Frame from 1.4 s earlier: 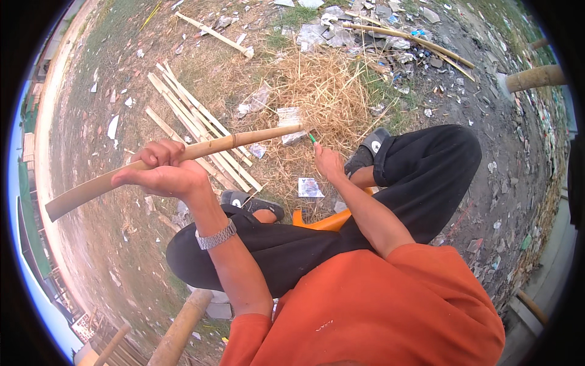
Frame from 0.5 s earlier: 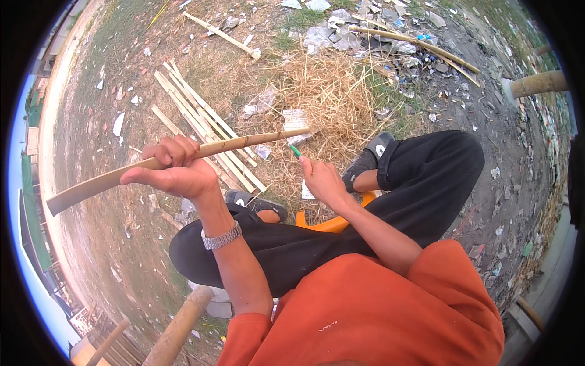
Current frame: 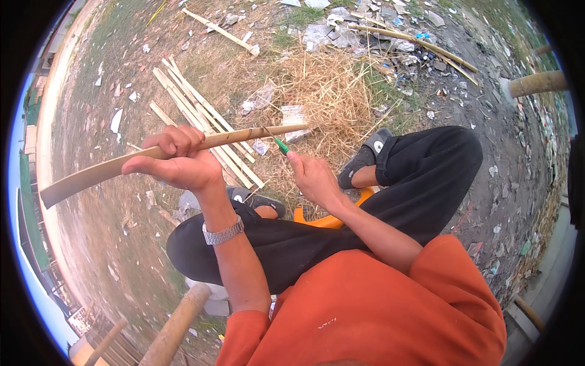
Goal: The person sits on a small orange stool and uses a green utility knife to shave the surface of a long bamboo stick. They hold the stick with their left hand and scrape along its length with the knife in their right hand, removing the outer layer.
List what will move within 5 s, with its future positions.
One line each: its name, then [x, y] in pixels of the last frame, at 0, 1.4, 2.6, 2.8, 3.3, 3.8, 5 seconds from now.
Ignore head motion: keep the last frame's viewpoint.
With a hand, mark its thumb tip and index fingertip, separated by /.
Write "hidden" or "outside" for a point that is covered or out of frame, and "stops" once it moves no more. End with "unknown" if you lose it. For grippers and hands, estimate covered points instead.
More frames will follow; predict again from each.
long bamboo stick: [210, 141] [215, 139] [208, 137] [214, 142] [207, 140] [210, 135] [228, 43]
green utility knife: [282, 146] [285, 141] [292, 143] [324, 163] [311, 147] [311, 139] [289, 91]
left hand: [122, 176]/[169, 157] [121, 176]/[170, 153] [117, 174]/[163, 154] [120, 175]/[168, 155] [116, 171]/[160, 155] [117, 169]/[161, 153] [239, 130]/[236, 101]
right hand: [296, 153]/[300, 168] [293, 148]/[302, 164] [303, 151]/[309, 168] [322, 158]/[329, 173] [312, 149]/[316, 166] [315, 143]/[319, 158] [274, 107]/[285, 104]

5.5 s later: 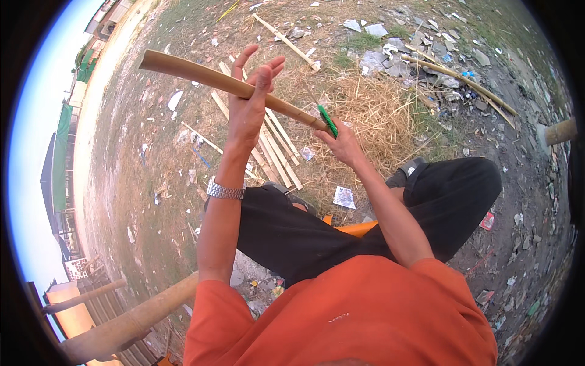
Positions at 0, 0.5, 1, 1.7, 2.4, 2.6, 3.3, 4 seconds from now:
long bamboo stick: [269, 101] [281, 114] [290, 119] [286, 119] [286, 117] [283, 120] [289, 120] [288, 114]
green utility knife: [326, 119] [335, 142] [329, 141] [338, 142] [347, 147] [338, 147] [350, 148] [352, 146]
left hand: [268, 73]/[263, 57] [202, 103]/[253, 112] [214, 110]/[262, 122] [215, 107]/[261, 120] [213, 104]/[264, 117] [204, 109]/[257, 120] [207, 109]/[253, 127] [210, 102]/[253, 123]
right hand: [321, 129]/[328, 126] [344, 151]/[343, 166] [339, 150]/[340, 167] [344, 149]/[348, 169] [350, 152]/[353, 169] [346, 153]/[349, 171] [354, 153]/[356, 173] [357, 153]/[359, 169]

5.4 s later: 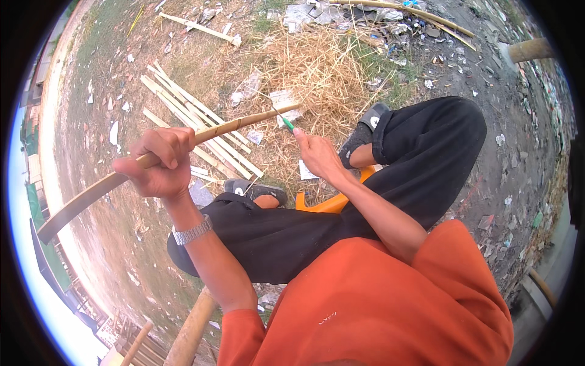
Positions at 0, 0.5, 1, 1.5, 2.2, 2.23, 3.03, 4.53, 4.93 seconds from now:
green utility knife: [287, 123] [302, 120] [315, 123] [315, 122] [302, 120] [306, 122] [310, 114] [296, 124] [285, 122]
left hand: [110, 174]/[164, 167] [107, 167]/[161, 163] [105, 164]/[160, 159] [108, 162]/[161, 159] [112, 169]/[168, 165] [112, 168]/[167, 165] [108, 162]/[164, 160] [111, 164]/[169, 162] [115, 171]/[170, 167]
right hand: [299, 132]/[308, 155] [307, 124]/[316, 144] [320, 125]/[330, 139] [319, 124]/[330, 136] [307, 124]/[319, 140] [311, 124]/[322, 140] [315, 113]/[326, 128] [298, 127]/[315, 154] [295, 123]/[319, 151]

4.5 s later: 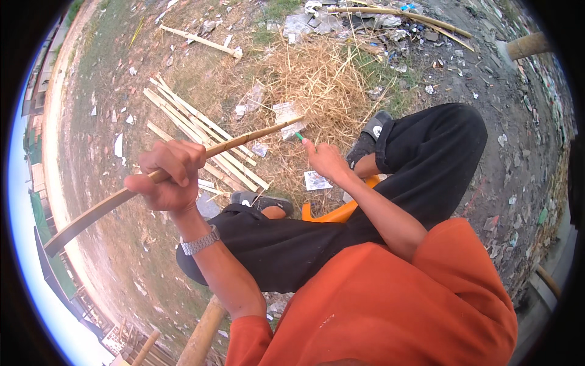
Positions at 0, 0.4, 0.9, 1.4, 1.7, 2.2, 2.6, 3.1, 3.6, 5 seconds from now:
long bamboo stick: [211, 152] [214, 155] [222, 163] [228, 172] [219, 171] [221, 171] [221, 164] [214, 156] [199, 145] [188, 148]
green utility knife: [299, 136] [288, 136] [319, 152] [280, 141] [276, 140] [277, 142] [296, 141] [315, 142] [289, 138] [317, 142]
left hand: [123, 190]/[178, 185] [127, 198]/[180, 189] [130, 197]/[184, 189] [148, 213]/[196, 200] [142, 208]/[187, 197] [149, 204]/[193, 195] [143, 202]/[190, 193] [132, 191]/[181, 188] [122, 160]/[167, 167] [115, 153]/[155, 154]
right hand: [301, 140]/[319, 165] [298, 137]/[322, 163] [316, 147]/[329, 158] [291, 144]/[311, 167] [289, 148]/[307, 162] [290, 147]/[301, 167] [305, 147]/[315, 165] [317, 140]/[325, 156] [294, 142]/[301, 163] [319, 141]/[321, 156]

